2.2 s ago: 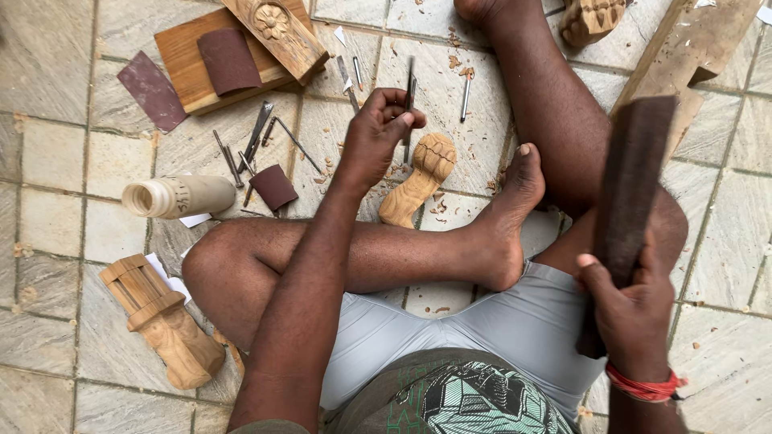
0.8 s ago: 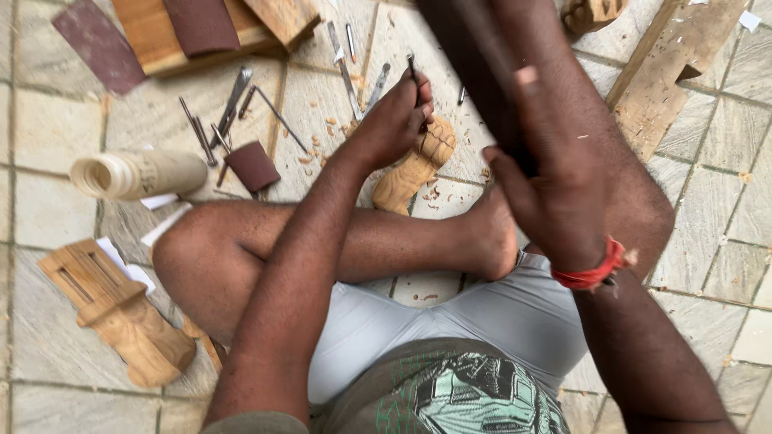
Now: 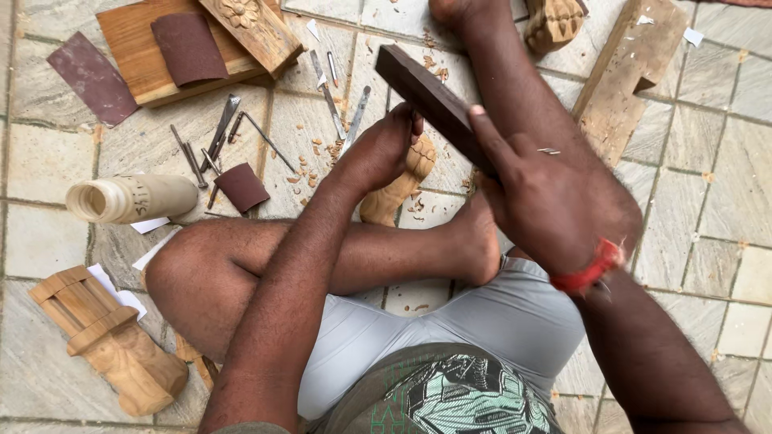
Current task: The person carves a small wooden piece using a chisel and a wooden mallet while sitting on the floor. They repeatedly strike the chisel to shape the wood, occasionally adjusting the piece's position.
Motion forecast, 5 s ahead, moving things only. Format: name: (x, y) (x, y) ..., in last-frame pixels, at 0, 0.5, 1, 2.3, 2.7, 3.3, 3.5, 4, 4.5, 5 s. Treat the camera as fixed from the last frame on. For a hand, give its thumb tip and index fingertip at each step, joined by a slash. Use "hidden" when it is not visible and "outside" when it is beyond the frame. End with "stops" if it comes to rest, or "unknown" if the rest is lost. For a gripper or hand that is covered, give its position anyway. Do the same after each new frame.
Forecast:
dark wooden mallet stick: (444, 115) (500, 108) (533, 149) (503, 100) (565, 126) (562, 139) (591, 122) (504, 114) (500, 162) (500, 164)
thin dark metal chisel: (410, 121) (414, 145) (404, 110) (411, 125) (411, 119) (393, 130) (395, 136) (401, 133) (394, 129) (390, 132)
left hand: (405, 130)/(412, 127) (398, 148)/(417, 142) (413, 128)/(411, 119) (409, 133)/(407, 127) (409, 131)/(406, 127) (399, 147)/(392, 142) (403, 147)/(395, 142) (405, 145)/(398, 141) (405, 141)/(402, 132) (395, 144)/(397, 141)
right hand: (487, 160)/(491, 87) (496, 188)/(537, 113) (513, 207)/(555, 139) (487, 179)/(503, 115) (544, 195)/(594, 126) (539, 207)/(593, 140) (542, 213)/(632, 147) (490, 195)/(539, 118) (509, 225)/(529, 171) (507, 226)/(527, 172)

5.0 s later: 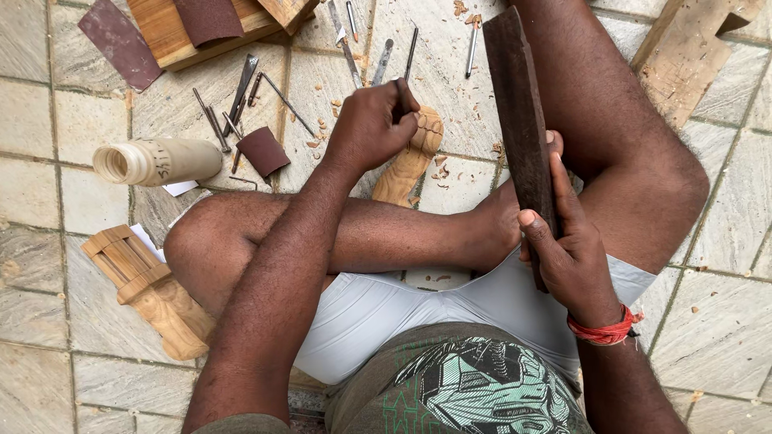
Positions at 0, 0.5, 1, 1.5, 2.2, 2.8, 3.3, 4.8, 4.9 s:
dark wooden mallet stick: (523, 145) (526, 149) (518, 145) (584, 133) (476, 104) (536, 128) (482, 113) (449, 96) (480, 114)
thin dark metal chisel: (404, 100) (403, 99) (420, 91) (429, 93) (435, 104) (438, 94) (434, 101) (417, 111) (416, 113)
left hand: (409, 114)/(411, 110) (411, 115)/(412, 106) (420, 112)/(425, 101) (423, 115)/(430, 101) (424, 116)/(432, 106) (425, 115)/(432, 106) (425, 120)/(428, 111) (421, 119)/(417, 109) (422, 121)/(419, 116)
right hand: (523, 218)/(556, 156) (526, 219)/(558, 161) (521, 219)/(551, 158) (550, 219)/(621, 140) (494, 185)/(539, 108) (526, 203)/(572, 138) (495, 198)/(539, 124) (497, 199)/(518, 123) (499, 209)/(540, 136)

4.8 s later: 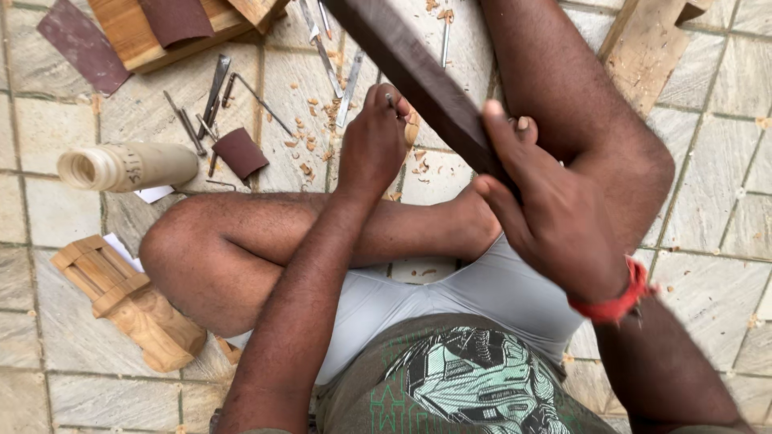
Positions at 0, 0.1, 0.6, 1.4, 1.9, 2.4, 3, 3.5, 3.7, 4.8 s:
dark wooden mallet stick: (422, 87) (452, 101) (504, 106) (618, 122) (525, 112) (522, 110) (527, 117) (504, 129) (499, 122) (553, 126)
thin dark metal chisel: (393, 106) (393, 108) (388, 105) (403, 107) (419, 111) (406, 100) (422, 106) (429, 121) (432, 122) (372, 107)
left hand: (398, 114)/(394, 104) (399, 115)/(396, 110) (403, 115)/(401, 111) (409, 116)/(403, 107) (410, 120)/(407, 113) (413, 114)/(412, 102) (414, 121)/(420, 109) (413, 125)/(426, 118) (416, 126)/(433, 117) (406, 120)/(378, 108)
right hand: (475, 186)/(490, 110) (476, 194)/(510, 119) (517, 196)/(545, 136) (553, 244)/(638, 174) (514, 211)/(565, 144) (525, 212)/(561, 157) (525, 240)/(580, 181) (500, 230)/(546, 183) (497, 221)/(534, 173) (549, 192)/(572, 145)

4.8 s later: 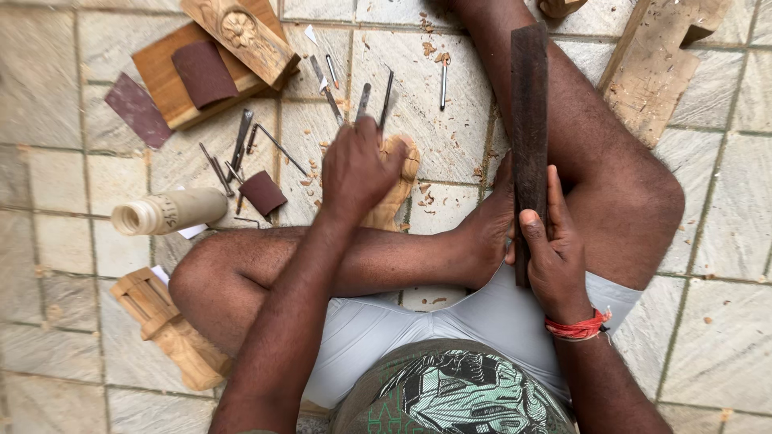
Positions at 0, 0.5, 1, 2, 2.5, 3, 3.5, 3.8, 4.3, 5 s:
dark wooden mallet stick: (530, 151) (531, 160) (533, 157) (493, 171) (491, 168) (486, 164) (482, 110) (387, 101) (431, 98) (549, 105)
thin dark metal chisel: (368, 139) (415, 149) (369, 102) (334, 123) (349, 135) (393, 95) (409, 97) (416, 116) (412, 112) (382, 162)
small carved wooden paw piece: (394, 184) (417, 178) (386, 181) stops
left hand: (400, 149)/(374, 139) (422, 181)/(401, 169) (378, 111)/(388, 116) (335, 133)/(329, 131) (353, 121)/(347, 112) (404, 100)/(404, 92) (410, 111)/(413, 95) (413, 123)/(415, 95) (410, 121)/(412, 112) (395, 187)/(371, 167)
right hand: (526, 214)/(551, 168) (531, 221)/(553, 171) (530, 216)/(556, 169) (497, 207)/(519, 168) (493, 203)/(511, 166) (491, 201)/(509, 165) (485, 209)/(524, 139) (445, 183)/(448, 111) (467, 201)/(490, 124) (544, 181)/(574, 130)

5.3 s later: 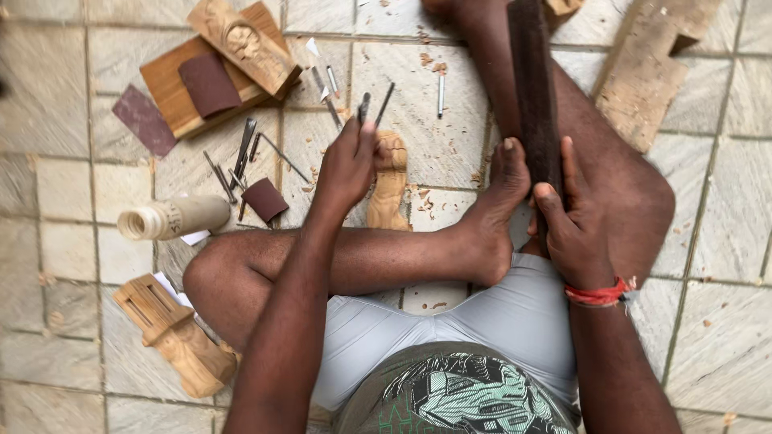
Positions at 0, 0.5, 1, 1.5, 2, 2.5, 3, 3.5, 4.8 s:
dark wooden mallet stick: (537, 121) (501, 123) (475, 119) (382, 96) (447, 104) (448, 107) (399, 100) (474, 106) (657, 155)
thin dark metal chisel: (363, 118) (396, 111) (397, 104) (406, 121) (400, 113) (398, 114) (408, 124) (399, 124) (440, 143)
left hand: (370, 128)/(375, 146) (400, 91)/(416, 96) (407, 96)/(419, 100) (414, 111)/(418, 107) (411, 115)/(417, 116) (410, 117)/(416, 116) (414, 128)/(412, 119) (405, 123)/(409, 123) (421, 168)/(415, 154)
right hand: (540, 191)/(567, 142) (513, 199)/(535, 148) (498, 209)/(517, 155) (442, 173)/(443, 111) (479, 186)/(496, 125) (478, 194)/(499, 130) (445, 186)/(450, 132) (510, 193)/(529, 136) (629, 248)/(679, 203)

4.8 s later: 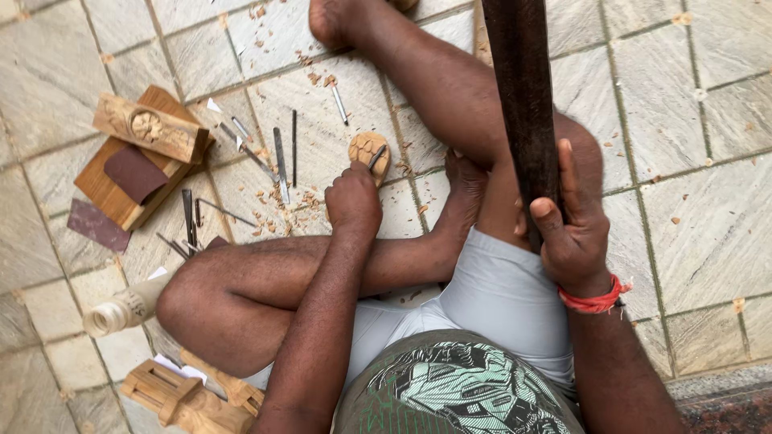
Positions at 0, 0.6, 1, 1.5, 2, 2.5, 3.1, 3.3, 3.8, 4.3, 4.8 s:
dark wooden mallet stick: (525, 108) (545, 113) (535, 117) (534, 119) (488, 124) (355, 124) (398, 109) (398, 118) (369, 124) (457, 108) (438, 107)
thin dark metal chisel: (374, 160) (336, 143) (338, 143) (339, 142) (349, 144) (356, 148) (365, 154) (358, 146) (343, 145) (327, 144) (336, 144)
left hand: (366, 189)/(355, 179) (342, 136)/(355, 145) (359, 145)/(359, 142) (354, 145)/(352, 139) (362, 146)/(357, 141) (374, 158)/(366, 146) (372, 154)/(366, 144) (371, 152)/(364, 144) (372, 156)/(367, 151) (341, 145)/(341, 139) (353, 147)/(344, 143)
right hand: (538, 203)/(567, 143) (544, 186)/(570, 135) (537, 179)/(562, 131) (534, 176)/(559, 130) (502, 200)/(531, 145) (422, 217)/(421, 164) (451, 212)/(465, 150) (457, 223)/(469, 160) (431, 218)/(431, 165) (476, 182)/(493, 130) (464, 183)/(479, 132)

